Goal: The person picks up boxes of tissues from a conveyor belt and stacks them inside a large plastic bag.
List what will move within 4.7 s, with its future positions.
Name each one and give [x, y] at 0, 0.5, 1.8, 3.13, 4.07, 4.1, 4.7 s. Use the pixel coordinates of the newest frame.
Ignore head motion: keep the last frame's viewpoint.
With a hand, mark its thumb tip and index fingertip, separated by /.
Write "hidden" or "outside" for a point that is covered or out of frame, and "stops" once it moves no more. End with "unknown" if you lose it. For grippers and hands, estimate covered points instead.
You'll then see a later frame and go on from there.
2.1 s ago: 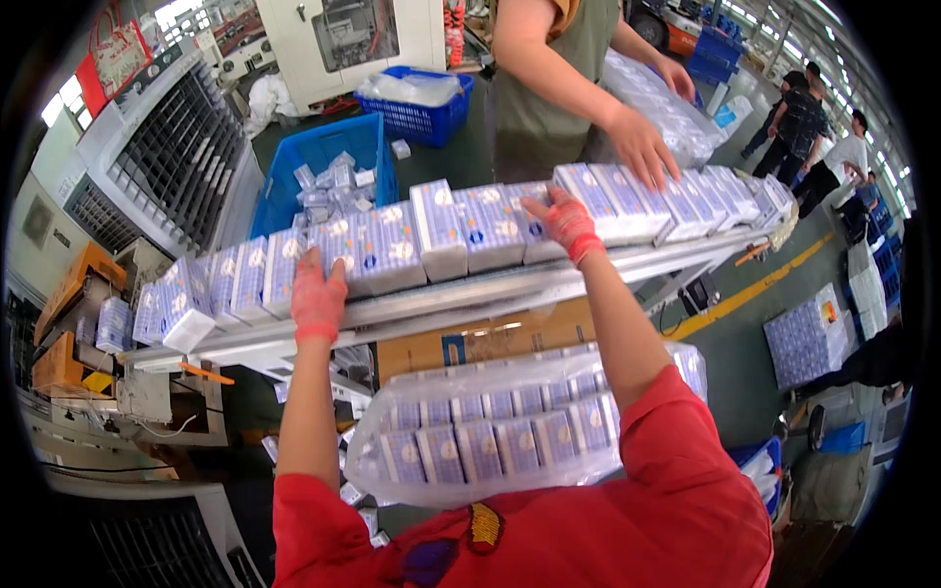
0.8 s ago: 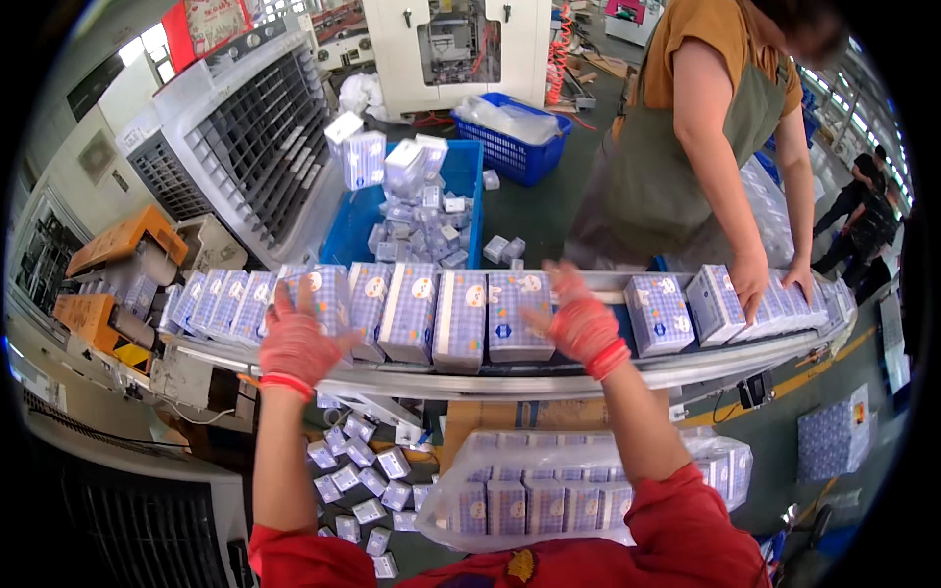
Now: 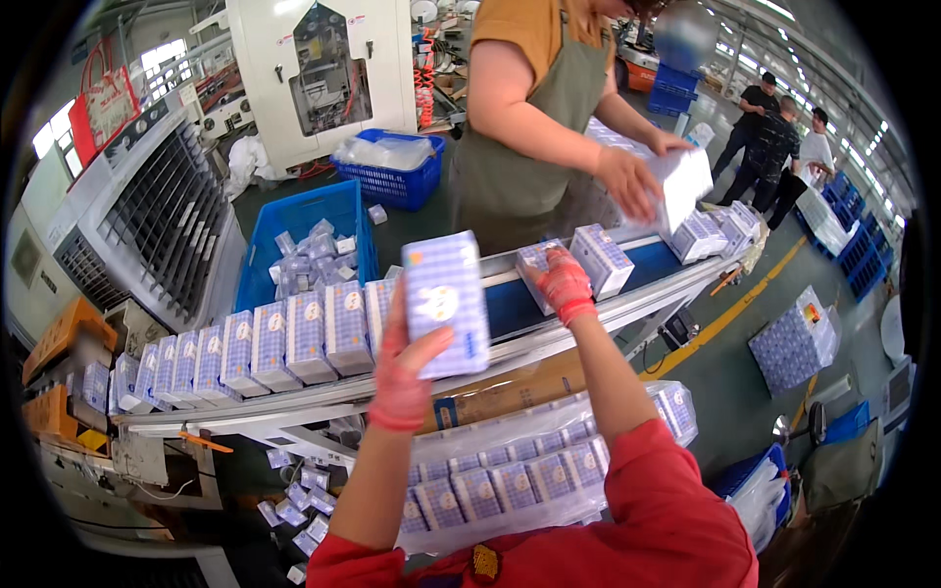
large clear plastic bag: [529, 470] [529, 470] [529, 470] [529, 470] [529, 470] [529, 470] [520, 433]
purple tissue pack with rabbit print: [445, 304] [495, 288] [579, 274] hidden hidden hidden hidden
purple tissue pack: [544, 275] [545, 282] [614, 260] hidden hidden hidden hidden
row of purple tissue packs: [265, 350] [265, 350] [524, 278] [572, 270] [544, 498] [543, 501] [531, 506]
left hand: [445, 338]/[416, 277] [509, 290]/[473, 270] [424, 320]/[405, 302] [519, 282]/[471, 245] [488, 533]/[425, 496] [485, 535]/[418, 499] [419, 448]/[410, 423]
right hand: [522, 271]/[540, 259] [551, 278]/[538, 276] [600, 272]/[614, 241] [631, 248]/[634, 221] [626, 463]/[645, 409] [626, 464]/[646, 410] [582, 400]/[578, 392]

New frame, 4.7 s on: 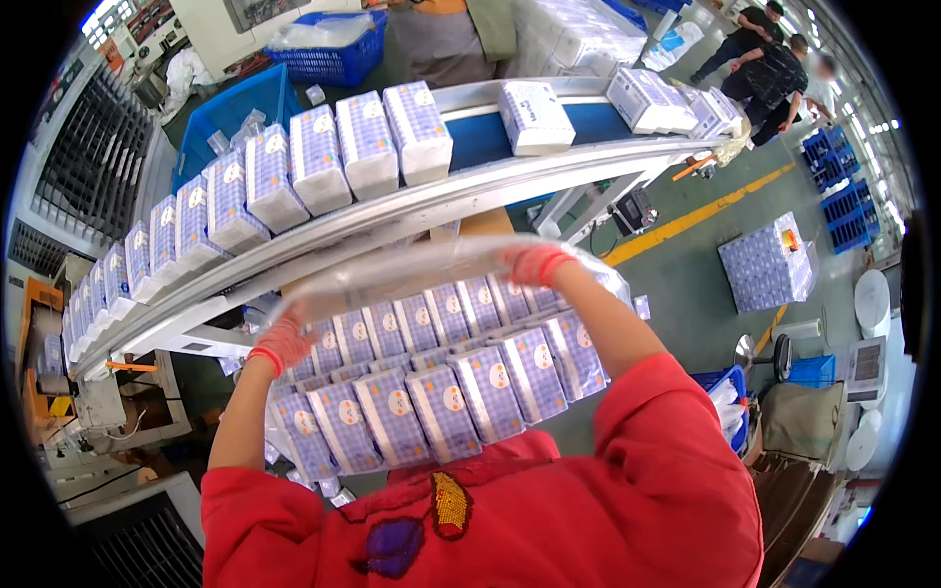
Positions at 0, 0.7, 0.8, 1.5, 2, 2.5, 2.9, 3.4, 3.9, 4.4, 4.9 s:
large clear plastic bag: [441, 316] [427, 370] stops
row of purple tissue packs: [441, 404] [444, 401] [444, 406] [433, 350] [405, 324] [387, 329] [376, 326] [368, 330] [381, 331] [391, 333] [430, 315]
left hand: [314, 337]/[306, 309] [356, 455]/[286, 406] [362, 454]/[288, 404] [350, 358]/[303, 308] [354, 329]/[324, 298] [333, 365]/[294, 338] [332, 376]/[295, 319] [349, 372]/[321, 328] [334, 383]/[320, 361] [296, 358]/[263, 339] [318, 316]/[313, 309]
right hand: [499, 280]/[498, 271] [567, 383]/[593, 302] [562, 384]/[590, 303] [519, 302]/[531, 258] [442, 293]/[461, 272] [444, 339]/[457, 270] [469, 349]/[436, 289] [366, 285]/[384, 262] [405, 362]/[397, 337] [448, 328]/[450, 273] [436, 406]/[459, 332]

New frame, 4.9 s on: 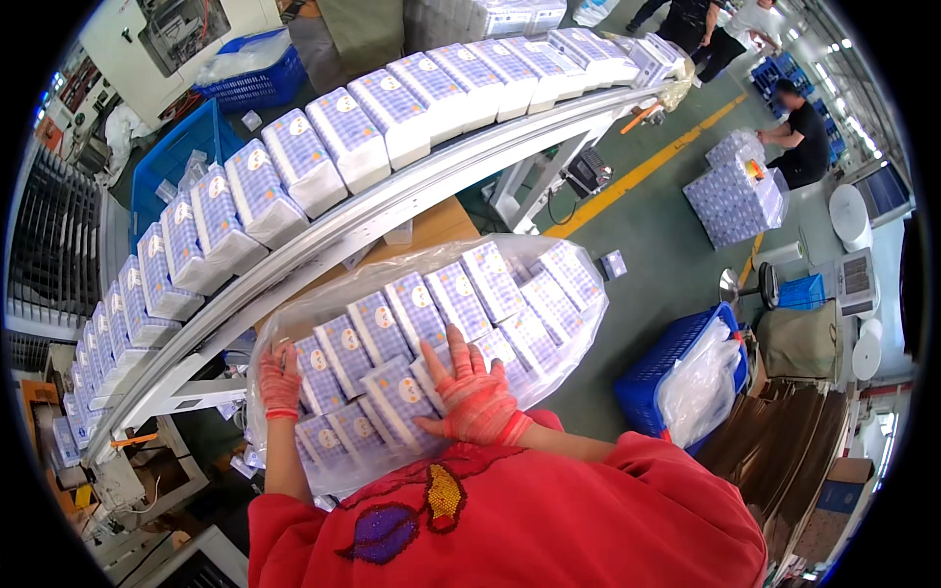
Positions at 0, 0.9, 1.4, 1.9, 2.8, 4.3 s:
large clear plastic bag: [426, 365] [426, 365] [426, 365] [423, 361] [425, 365] [440, 340]
purple tissue pack: hidden [253, 378] [282, 388] [284, 387] [276, 391] hidden
purple tissue pack: [570, 273] [535, 221] [508, 276] [519, 278] [521, 273] hidden
left hand: [291, 352]/[285, 345] [277, 405]/[228, 377] [299, 391]/[269, 381] [282, 369]/[268, 348] [297, 419]/[252, 386] [310, 383]/[306, 361]
right hand: [420, 422]/[427, 344] [519, 258]/[551, 203] [497, 287]/[510, 262] [482, 245]/[490, 239] [533, 305]/[544, 268] [236, 275]/[231, 243]

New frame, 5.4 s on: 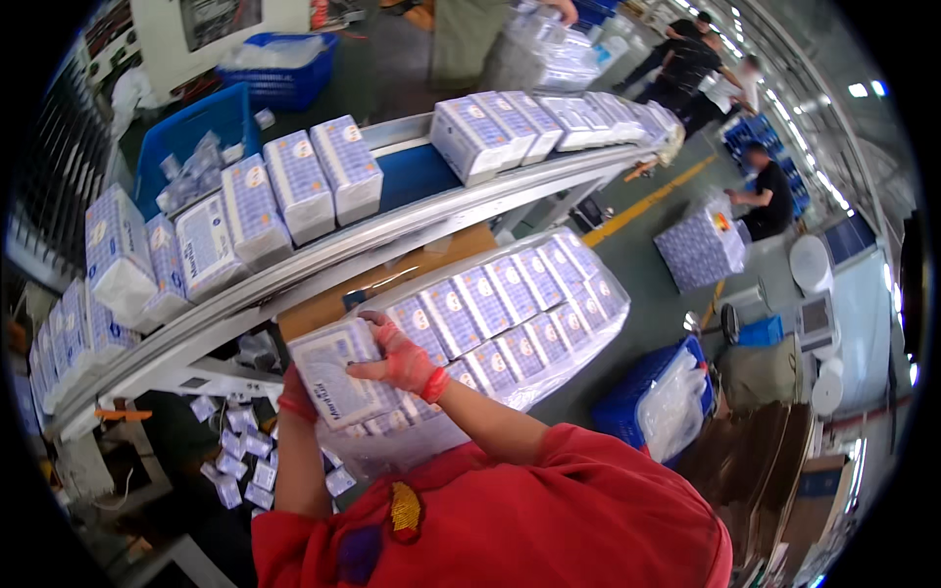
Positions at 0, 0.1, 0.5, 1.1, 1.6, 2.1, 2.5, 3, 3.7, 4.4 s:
large clear plastic bag: [470, 341] [470, 341] [474, 342] [469, 346] [468, 349] [459, 350] [422, 360] [398, 369] [429, 340] [444, 357]
purple tissue pack: [341, 372] [340, 365] [326, 373] [318, 363] [336, 372] [370, 354] [391, 356] [391, 356] hidden hidden
purple tissue pack: [118, 253] [118, 253] [118, 253] [118, 253] [118, 253] [118, 253] [118, 253] [118, 253] [118, 253] [152, 19]
left hand: [302, 343]/[333, 337] [294, 341]/[317, 334] [316, 372]/[315, 361] [300, 362]/[297, 332] [307, 359]/[308, 344] [369, 440]/[361, 429] [273, 442]/[266, 447] [563, 320]/[538, 278] [452, 323]/[438, 304] [203, 273]/[180, 242]
right hand: [350, 379]/[345, 334] [343, 374]/[349, 331] [336, 380]/[356, 338] [334, 390]/[352, 335] [309, 370]/[311, 345] [326, 400]/[315, 371] [580, 260]/[576, 252] [592, 282]/[593, 276] [637, 215]/[641, 203] [272, 41]/[307, 4]

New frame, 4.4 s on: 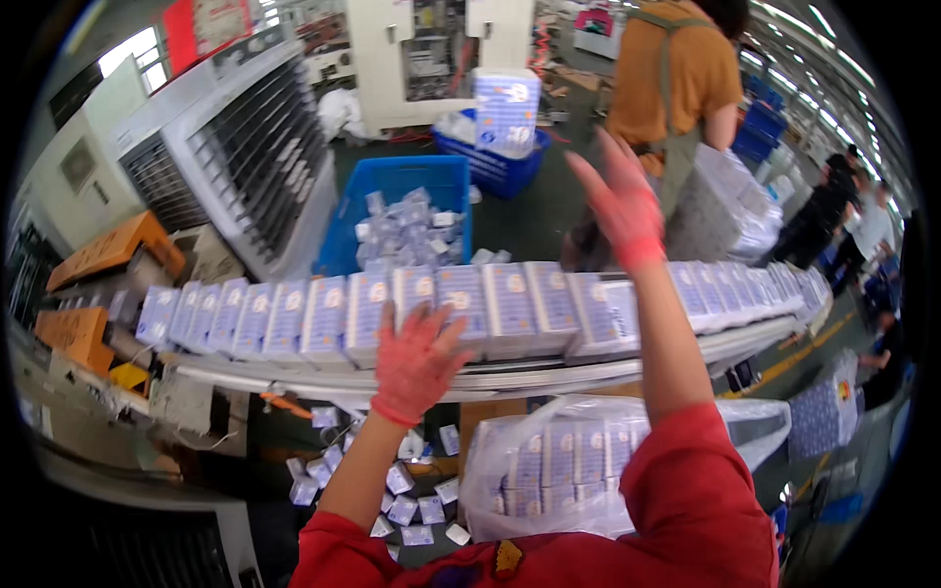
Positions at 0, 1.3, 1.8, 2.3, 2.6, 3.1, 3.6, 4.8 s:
large clear plastic bag: [573, 463] [573, 463] [573, 463] [573, 463] [569, 474] [598, 475] [592, 482] [592, 482]
row of purple tissue packs: [412, 309] [467, 294] [656, 463] [662, 504] [665, 499] [669, 493] [646, 503] [620, 511]
purple tissue pack with rabbit print: hidden hidden [688, 461] [676, 506] [669, 498] [644, 500] [636, 516] hidden
left hand: [457, 344]/[448, 311] [320, 291]/[307, 250] [566, 479]/[550, 427] [581, 541]/[555, 502] [675, 520]/[666, 487] [650, 496]/[633, 464] [606, 521]/[608, 502] [525, 534]/[524, 511]
right hand: [582, 178]/[606, 150] [559, 282]/[584, 251] [723, 444]/[745, 409] [722, 499]/[743, 449] [718, 512]/[722, 489] [755, 495]/[747, 481] [734, 491]/[737, 457] [622, 333]/[621, 314]

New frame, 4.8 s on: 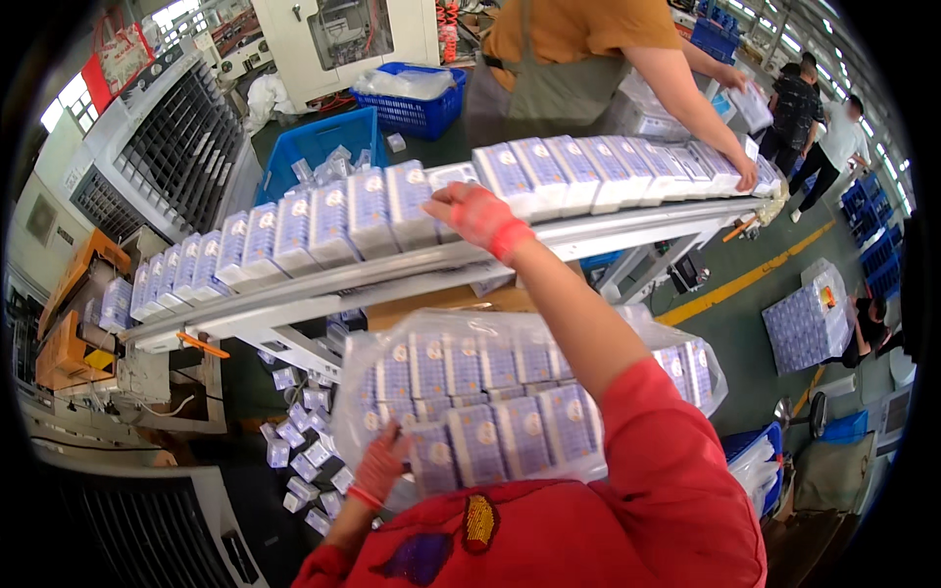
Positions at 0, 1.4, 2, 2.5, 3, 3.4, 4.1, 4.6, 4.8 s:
large clear plastic bag: [515, 400] [452, 422] [527, 403] [571, 388] [530, 379] [512, 383] [595, 334] stops
row of purple tissue packs: [537, 429] [538, 407] stops
purple tissue pack: [412, 203] [331, 436] hidden hidden hidden hidden hidden hidden hidden
row of purple tissue packs: hidden hidden hidden hidden [380, 211] [380, 211] [391, 209] [393, 210] [413, 207]
left hand: [412, 451]/[409, 427] [261, 422]/[268, 387] [509, 370]/[507, 363] [647, 386]/[633, 358] [446, 341]/[442, 295] [385, 395]/[376, 371] [341, 245]/[332, 216] [308, 234]/[277, 226] [286, 233]/[272, 218]
right hand: [430, 215]/[446, 201] [324, 464]/[337, 412] [704, 350]/[706, 360] [734, 337]/[735, 336] [610, 414]/[609, 384] [588, 318]/[603, 295] [468, 188]/[521, 154] [485, 185]/[514, 144] [493, 193]/[526, 146]

